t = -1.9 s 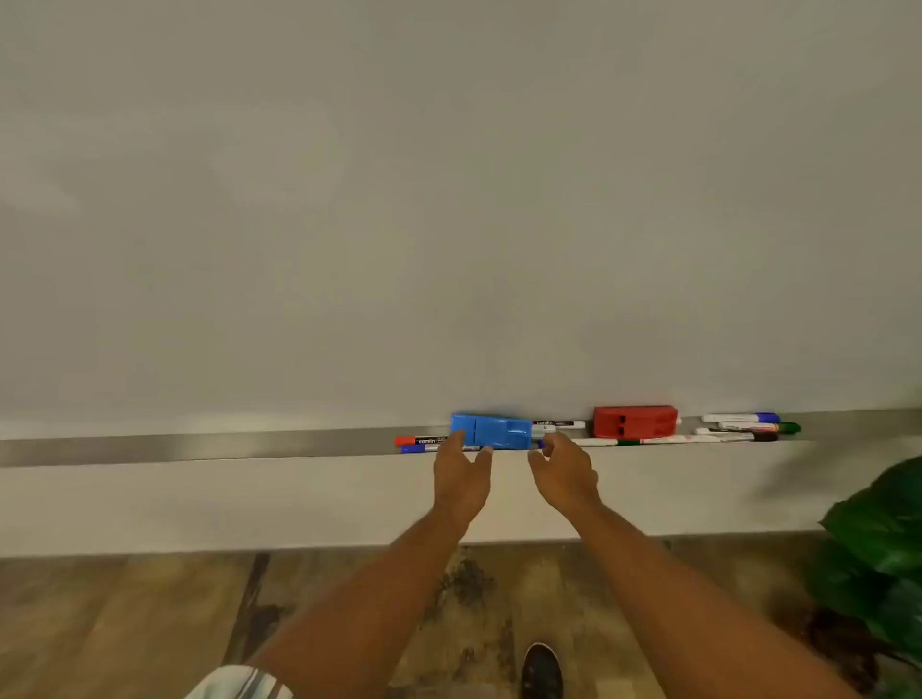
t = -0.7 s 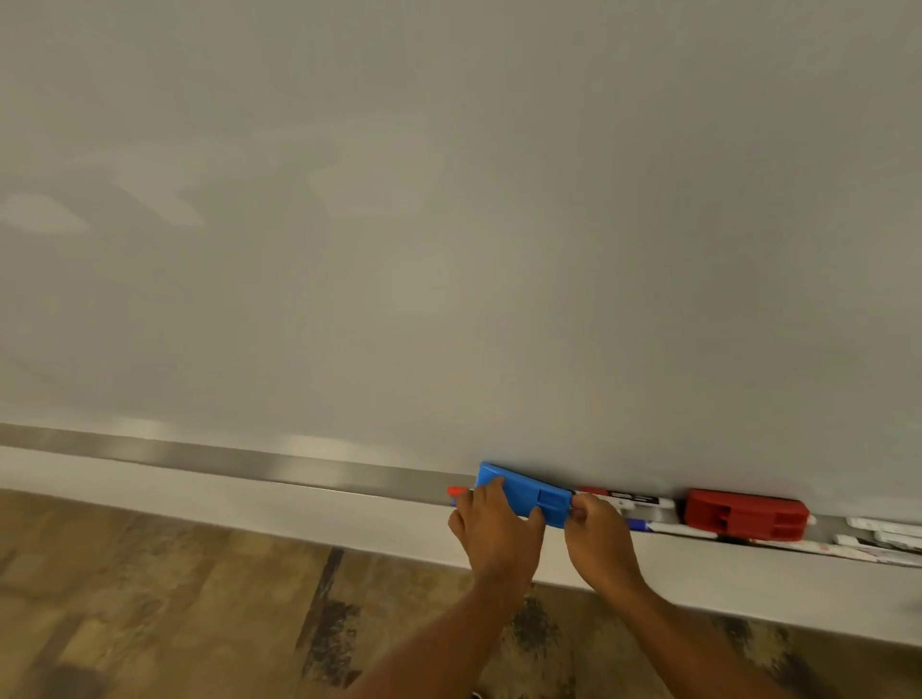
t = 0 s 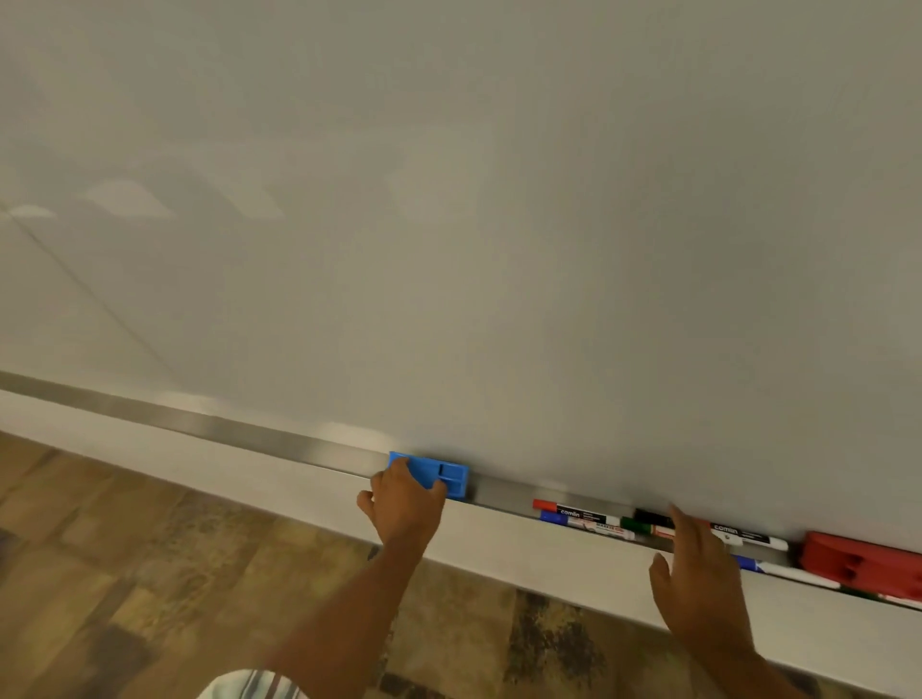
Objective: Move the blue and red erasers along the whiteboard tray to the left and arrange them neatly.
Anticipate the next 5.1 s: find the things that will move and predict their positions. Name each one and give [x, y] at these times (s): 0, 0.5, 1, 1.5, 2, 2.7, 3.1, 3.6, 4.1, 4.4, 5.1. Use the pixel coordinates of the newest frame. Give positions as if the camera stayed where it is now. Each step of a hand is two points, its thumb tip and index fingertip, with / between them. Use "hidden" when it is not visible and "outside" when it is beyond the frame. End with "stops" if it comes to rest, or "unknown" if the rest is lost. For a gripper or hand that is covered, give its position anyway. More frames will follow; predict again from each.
blue eraser: [429, 476] [390, 465] [392, 466] [381, 465] stops
red eraser: [864, 565] [864, 565] [864, 565] [864, 565] [864, 565] [864, 565] [865, 567] [796, 555] [661, 527] [583, 508] [464, 479]
left hand: [436, 483]/[410, 466] [388, 471]/[369, 459] [392, 465]/[368, 463] [458, 472]/[424, 456] [646, 515]/[615, 484] [865, 604]/[842, 555] [876, 601]/[848, 559] [833, 570]/[799, 542] [687, 538]/[641, 507] [600, 514]/[561, 492] [470, 486]/[447, 477]
right hand: [654, 563]/[674, 517] [656, 577]/[679, 536] [659, 570]/[681, 530] [672, 560]/[703, 518] [724, 553]/[767, 517] outside outside [886, 586]/[869, 576] [723, 545]/[718, 541] [647, 543]/[649, 522] [659, 577]/[681, 534]

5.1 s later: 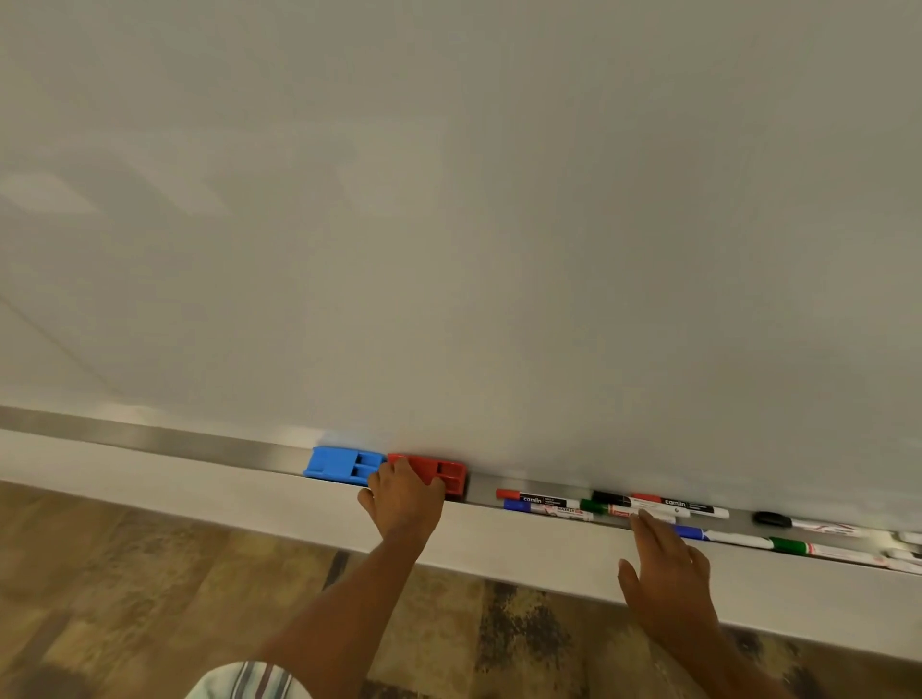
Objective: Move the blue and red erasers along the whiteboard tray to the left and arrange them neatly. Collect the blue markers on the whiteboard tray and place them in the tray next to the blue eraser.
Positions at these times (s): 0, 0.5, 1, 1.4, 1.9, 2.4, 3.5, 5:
blue-capped marker: [549, 510] [549, 510] [549, 510] [549, 510] [549, 510] [558, 501] [589, 538] [645, 550]
blue-capped marker: [723, 538] [723, 538] [723, 538] [723, 538] [723, 538] [723, 538] [711, 534] [659, 546]
left hand: [434, 481]/[410, 474] [433, 479]/[400, 471] [483, 508]/[472, 486] [507, 518]/[501, 499] [517, 512]/[510, 490] [535, 509]/[518, 476] [588, 526]/[593, 527] [653, 543]/[655, 535]
right hand: [618, 553]/[636, 511] [594, 547]/[606, 511] [577, 526]/[574, 511] [581, 521]/[581, 515] [579, 527]/[577, 505] [591, 520]/[586, 504] [727, 537]/[726, 528] [665, 544]/[664, 549]

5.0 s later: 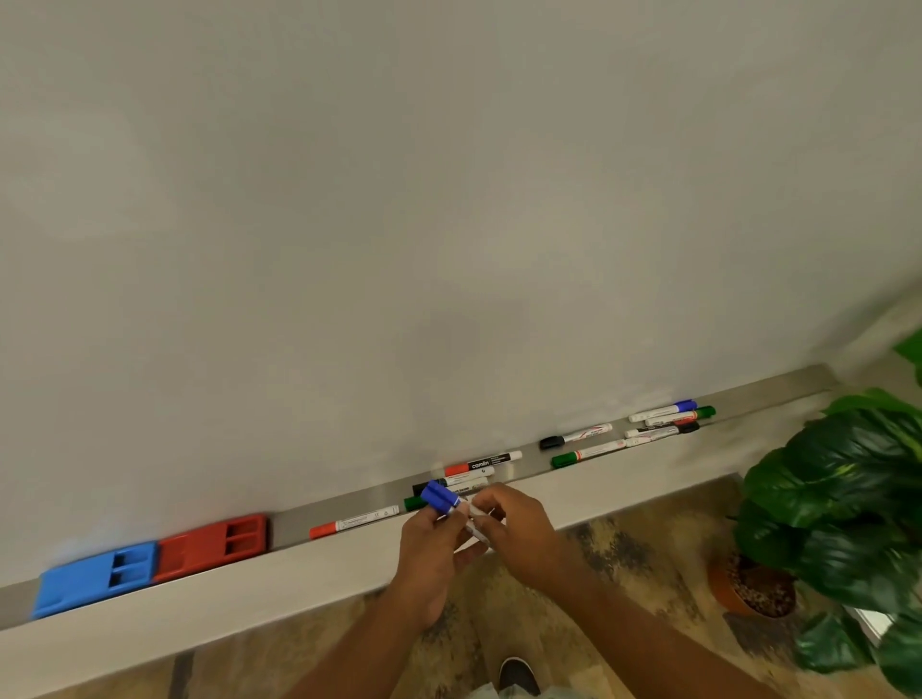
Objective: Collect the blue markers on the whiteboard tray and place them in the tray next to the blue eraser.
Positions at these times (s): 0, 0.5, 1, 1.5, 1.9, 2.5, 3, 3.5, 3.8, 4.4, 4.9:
blue-capped marker: [455, 519] [492, 513] [506, 511] [522, 507] [527, 500] [526, 491] [502, 517] [433, 558] [346, 592] [301, 605] [333, 561]
blue-capped marker: [464, 510] [501, 505] [511, 501] [526, 497] [531, 490] [531, 481] [508, 506] [439, 546] [353, 578] [306, 588] [338, 548]
blue-capped marker: [664, 411] [664, 411] [664, 411] [664, 411] [664, 407] [601, 433] [523, 499] [449, 540] [366, 569] [322, 576] [352, 534]
red-capped marker: [354, 522] [354, 522] [354, 522] [354, 522] [354, 522] [354, 522] [354, 522] [354, 522] [356, 520] [390, 511] [414, 500]
left hand: [460, 509]/[462, 500] [492, 500]/[495, 497] [502, 499]/[503, 498] [516, 497]/[516, 494] [520, 490]/[520, 489] [520, 474]/[519, 471] [504, 495]/[511, 492] [439, 525]/[444, 519] [352, 561]/[356, 552] [306, 574]/[313, 566] [339, 534]/[348, 531]
right hand: [468, 506]/[470, 511] [522, 487]/[525, 482] [645, 414]/[725, 386] [634, 408]/[727, 376] [636, 409]/[726, 375] [576, 462]/[620, 390] [532, 555]/[497, 432] [470, 597]/[408, 480] [382, 524]/[360, 481] [408, 560]/[402, 501] [412, 521]/[417, 498]

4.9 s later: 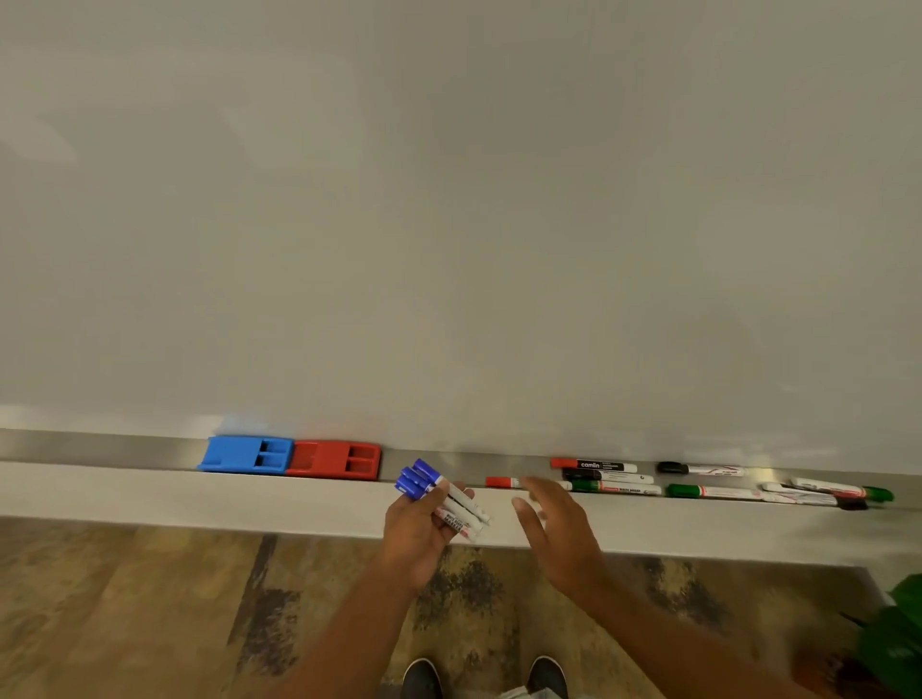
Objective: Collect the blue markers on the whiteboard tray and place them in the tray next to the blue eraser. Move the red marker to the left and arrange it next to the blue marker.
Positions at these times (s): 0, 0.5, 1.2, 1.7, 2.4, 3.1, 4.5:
blue-capped marker: [436, 512] [436, 492] [420, 478] stops
blue-capped marker: [442, 502] [438, 484] [427, 474] [420, 467] stops
blue-capped marker: [452, 491] [446, 471] [428, 457] [424, 457] stops
red-capped marker: [524, 483] [524, 483] [524, 483] [524, 483] [509, 480] [504, 482] [539, 481]
red-capped marker: [594, 464] [594, 464] [594, 464] [594, 464] [594, 464] [594, 464] [527, 468]
left hand: [443, 488]/[450, 488] [439, 471]/[446, 470] [436, 495]/[417, 467] [432, 524]/[429, 462] [440, 529]/[420, 463] [455, 533]/[435, 472] [500, 499]/[495, 470]
right hand: [516, 500]/[520, 479] [474, 488]/[480, 482] [452, 463]/[459, 457] [450, 469]/[457, 470] [524, 476]/[516, 474] [513, 511]/[517, 477] [550, 481]/[555, 474]

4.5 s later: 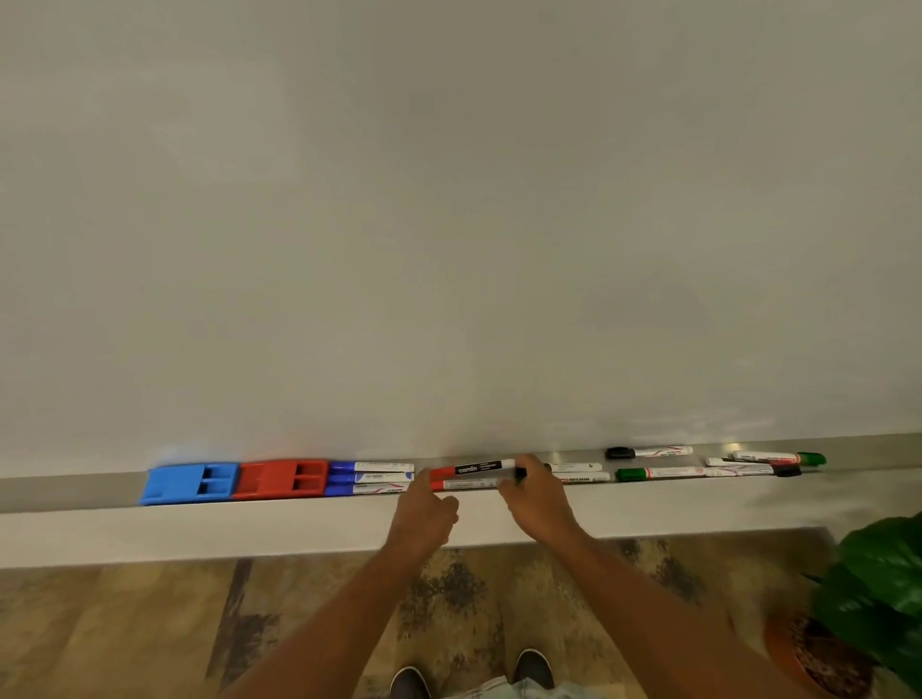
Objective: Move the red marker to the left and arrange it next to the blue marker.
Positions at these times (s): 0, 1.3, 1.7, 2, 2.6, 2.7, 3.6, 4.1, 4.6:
red-capped marker: hidden hidden hidden hidden hidden hidden [489, 460] [460, 462] [455, 466]
left hand: [451, 502]/[446, 473] [491, 486]/[491, 471] [519, 488]/[520, 477] [525, 490]/[527, 480] [539, 492]/[534, 475] [544, 492]/[536, 474] [487, 513]/[472, 456] [483, 509]/[466, 457] [480, 519]/[468, 467]
right hand: [500, 479]/[505, 471] [712, 453]/[706, 456] [737, 456]/[722, 449] [751, 456]/[719, 445] [713, 441]/[705, 422] [694, 441]/[688, 412] [518, 457]/[525, 458] [505, 464]/[502, 466] [492, 469]/[490, 473]

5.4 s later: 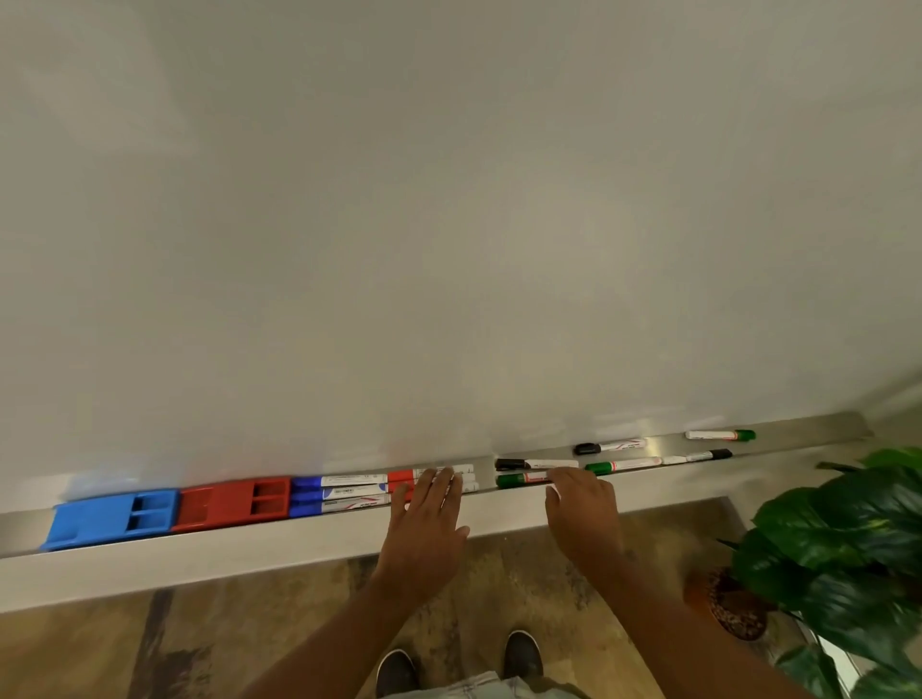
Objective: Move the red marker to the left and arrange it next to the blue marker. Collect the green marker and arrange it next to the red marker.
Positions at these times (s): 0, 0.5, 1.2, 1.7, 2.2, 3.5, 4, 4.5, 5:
green-capped marker: [624, 466] [624, 466] [624, 466] [673, 455] [676, 458] [602, 485] [591, 489] [584, 498] [571, 486]
green-capped marker: [720, 434] [720, 434] [720, 434] [720, 434] [720, 434] [716, 437] [721, 435] [660, 441] [584, 449]
black-capped marker: [537, 464] [537, 464] [594, 461] [622, 461] [622, 461] [622, 461] [622, 461] [622, 461] hidden
left hand: [469, 522]/[456, 471] [509, 530]/[501, 477] [513, 557]/[499, 514] [524, 523]/[504, 498] [557, 506]/[535, 471] [612, 493]/[614, 487] [602, 491]/[603, 483] [595, 486]/[594, 490] [584, 477]/[583, 477]
right hand: [553, 488]/[550, 478] [538, 501]/[536, 483] [611, 490]/[604, 464] [673, 459]/[664, 449] [681, 461]/[675, 454] [720, 437]/[714, 432] [711, 449]/[696, 441] [688, 438]/[676, 406] [649, 458]/[655, 462]

